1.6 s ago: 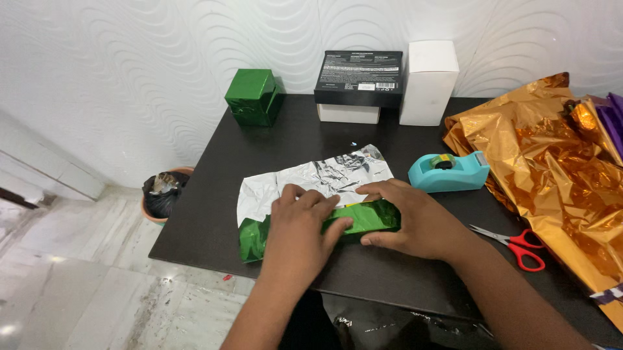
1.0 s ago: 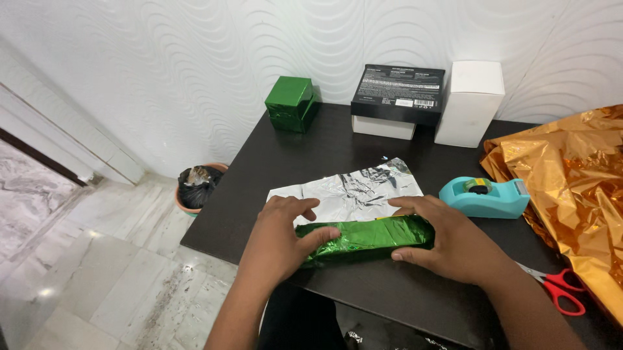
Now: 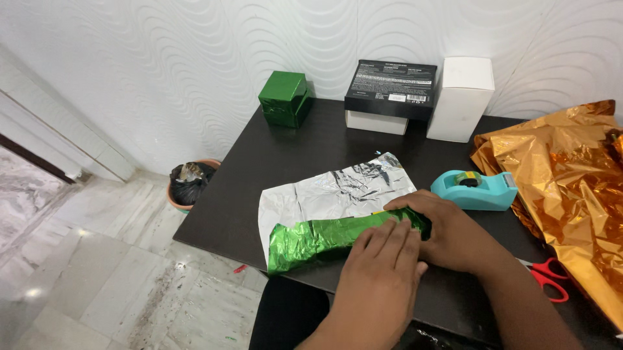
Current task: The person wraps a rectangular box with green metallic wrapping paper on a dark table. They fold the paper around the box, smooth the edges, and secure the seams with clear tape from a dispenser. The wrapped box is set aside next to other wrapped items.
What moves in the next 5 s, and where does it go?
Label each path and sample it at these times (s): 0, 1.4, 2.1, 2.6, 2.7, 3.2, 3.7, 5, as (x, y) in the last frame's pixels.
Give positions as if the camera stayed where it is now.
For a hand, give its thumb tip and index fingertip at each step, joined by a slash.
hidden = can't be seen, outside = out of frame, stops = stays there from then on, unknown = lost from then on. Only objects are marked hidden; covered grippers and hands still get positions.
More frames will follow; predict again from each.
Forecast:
green metallic wrapping paper with silver backing: (336, 216) (350, 217) stops
long yellow and black box: (358, 228) (374, 230) hidden hidden hidden hidden hidden hidden
piece of clear tape: hidden hidden hidden hidden hidden (507, 179) (518, 166) (374, 230)
left hand: (425, 265)/(415, 229) (326, 240)/(326, 220) (468, 202)/(460, 158) (468, 213)/(467, 176) (467, 214)/(466, 177) (465, 215)/(463, 181) (473, 215)/(476, 150) (363, 238)/(357, 216)
right hand: (402, 244)/(388, 210) (490, 168)/(488, 163) (501, 171)/(492, 178) (502, 173)/(506, 176) (506, 169)/(507, 175) (520, 176)/(525, 190) (524, 164)/(525, 178) (387, 230)/(386, 221)

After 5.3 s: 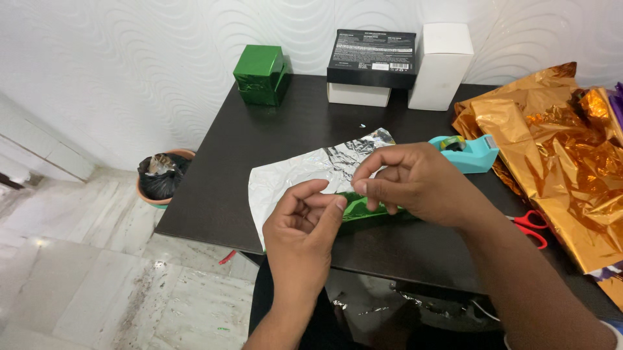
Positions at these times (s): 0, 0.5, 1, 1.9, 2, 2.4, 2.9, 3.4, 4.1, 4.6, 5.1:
piece of clear tape: (349, 192) (331, 200) (344, 193) (341, 192) (341, 192) (339, 192) (338, 193) (339, 194) (339, 196) (339, 197) hidden
left hand: (340, 201)/(328, 182) (326, 206)/(312, 188) (337, 204)/(322, 183) (333, 203)/(328, 201) (332, 200)/(327, 201) (328, 198)/(321, 191) (328, 199)/(318, 188) (329, 198)/(318, 188) (328, 199)/(318, 189) (326, 199)/(316, 189) (325, 198)/(309, 186)
right hand: (361, 188)/(358, 188) (386, 161)/(377, 156) (357, 183)/(351, 181) (353, 186)/(356, 187) (352, 186)/(355, 187) (352, 186)/(353, 188) (349, 188)/(351, 188) (349, 191)/(353, 189) (350, 190)/(348, 170) (353, 200)/(354, 195) (401, 154)/(393, 165)

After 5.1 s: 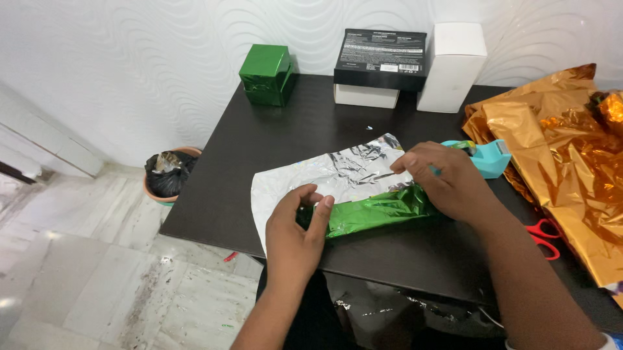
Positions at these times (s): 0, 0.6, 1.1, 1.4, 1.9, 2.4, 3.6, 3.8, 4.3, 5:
green metallic wrapping paper with silver backing: (345, 192) (327, 219) (336, 238) (368, 211) (365, 182) (363, 181) (330, 162) (330, 166) (339, 177) (330, 146)
long yellow and black box: hidden hidden hidden (351, 192) (358, 161) (353, 160) (325, 145) (329, 149) (337, 155) (343, 111)
left hand: (328, 202)/(312, 190) (306, 224)/(295, 219) (320, 222)/(328, 221) (287, 197)/(275, 188) (293, 121)/(280, 91) (322, 159)/(327, 124) (303, 151)/(300, 109) (312, 152)/(313, 114) (313, 146)/(305, 104) (284, 152)/(232, 126)
right hand: (406, 159)/(398, 170) (419, 140)/(423, 137) (344, 277)/(405, 197) (381, 202)/(375, 143) (447, 109)/(448, 83) (412, 163)/(410, 111) (365, 137)/(372, 107) (354, 153)/(354, 109) (354, 164)/(349, 109) (357, 136)/(382, 88)

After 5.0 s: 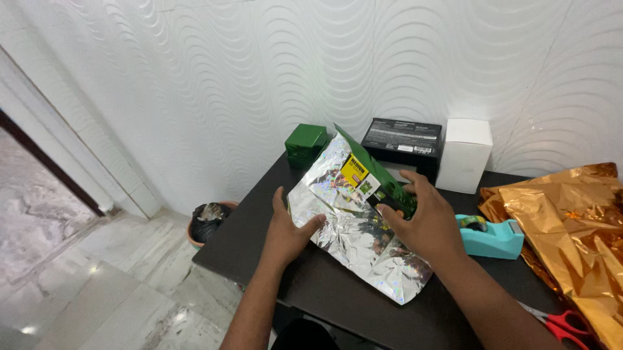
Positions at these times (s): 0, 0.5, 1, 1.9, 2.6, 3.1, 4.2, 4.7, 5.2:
green metallic wrapping paper with silver backing: (358, 216) (355, 238) (356, 240) (361, 247) (363, 253) (360, 248) stops
long yellow and black box: (372, 189) (366, 212) (366, 218) (366, 223) (366, 232) (364, 228) stops
left hand: (319, 217)/(279, 190) (296, 235)/(262, 220) (335, 250)/(328, 238) (305, 228)/(295, 212) (313, 200)/(329, 183) (301, 193)/(316, 171) (307, 168)/(306, 171) (325, 186)/(317, 167) (321, 191)/(313, 170)
right hand: (382, 211)/(407, 174) (379, 227)/(390, 191) (381, 233)/(389, 192) (380, 235)/(389, 196) (413, 240)/(404, 229) (406, 238)/(404, 227) (384, 237)/(396, 220) (386, 237)/(397, 217) (388, 236)/(393, 209)

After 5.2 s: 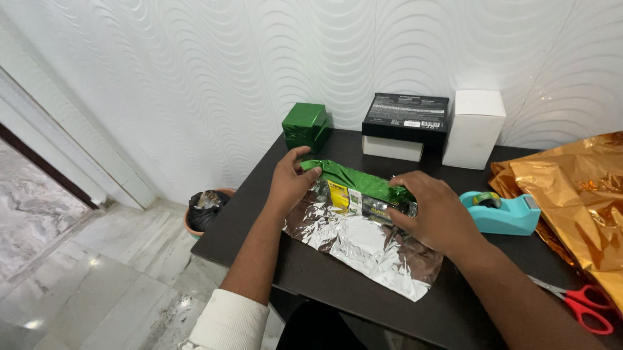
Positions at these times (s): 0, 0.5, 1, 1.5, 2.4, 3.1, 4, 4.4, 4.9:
green metallic wrapping paper with silver backing: (360, 226) (370, 224) (368, 221) (359, 204) (334, 213) (320, 215) (318, 213) (316, 213) (320, 210)
left hand: (317, 169)/(309, 148) (361, 179)/(363, 160) (372, 198)/(379, 179) (347, 208)/(346, 164) (290, 205)/(279, 164) (353, 240)/(347, 229) (349, 243)/(345, 230) (344, 244)/(338, 230) (320, 221)/(309, 205)
right hand: (390, 214)/(394, 185) (396, 211)/(399, 197) (401, 213)/(404, 201) (414, 209)/(411, 161) (419, 207)/(408, 160) (357, 218)/(365, 176) (358, 216)/(342, 174) (361, 211)/(345, 175) (364, 211)/(345, 175)

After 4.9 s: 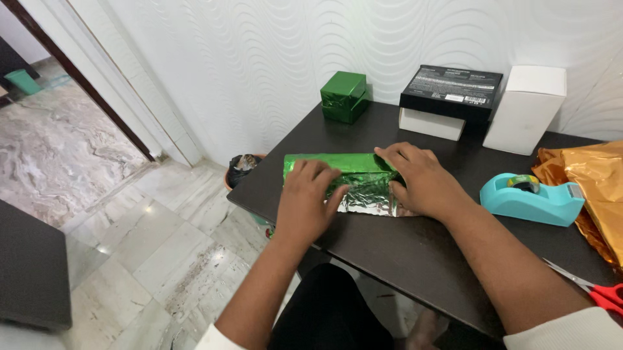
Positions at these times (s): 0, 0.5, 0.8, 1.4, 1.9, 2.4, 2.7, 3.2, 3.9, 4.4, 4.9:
green metallic wrapping paper with silver backing: (349, 181) (355, 182) (355, 181) (357, 181) (349, 182) (349, 181) (347, 178) (344, 180) (353, 181) (350, 181) (362, 183)
left hand: (347, 189)/(338, 173) (337, 188)/(350, 154) (328, 187)/(344, 151) (336, 187)/(342, 146) (328, 195)/(300, 148) (321, 191)/(291, 143) (322, 192)/(290, 141) (298, 185)/(279, 133) (335, 185)/(336, 166) (292, 185)/(292, 154) (348, 186)/(346, 162)
right hand: (392, 189)/(378, 150) (393, 188)/(382, 148) (397, 192)/(386, 154) (388, 194)/(381, 155) (395, 193)/(381, 159) (385, 197)/(379, 161) (377, 196)/(378, 166) (379, 202)/(377, 171) (386, 193)/(390, 175) (382, 196)/(388, 168) (390, 196)/(393, 169)

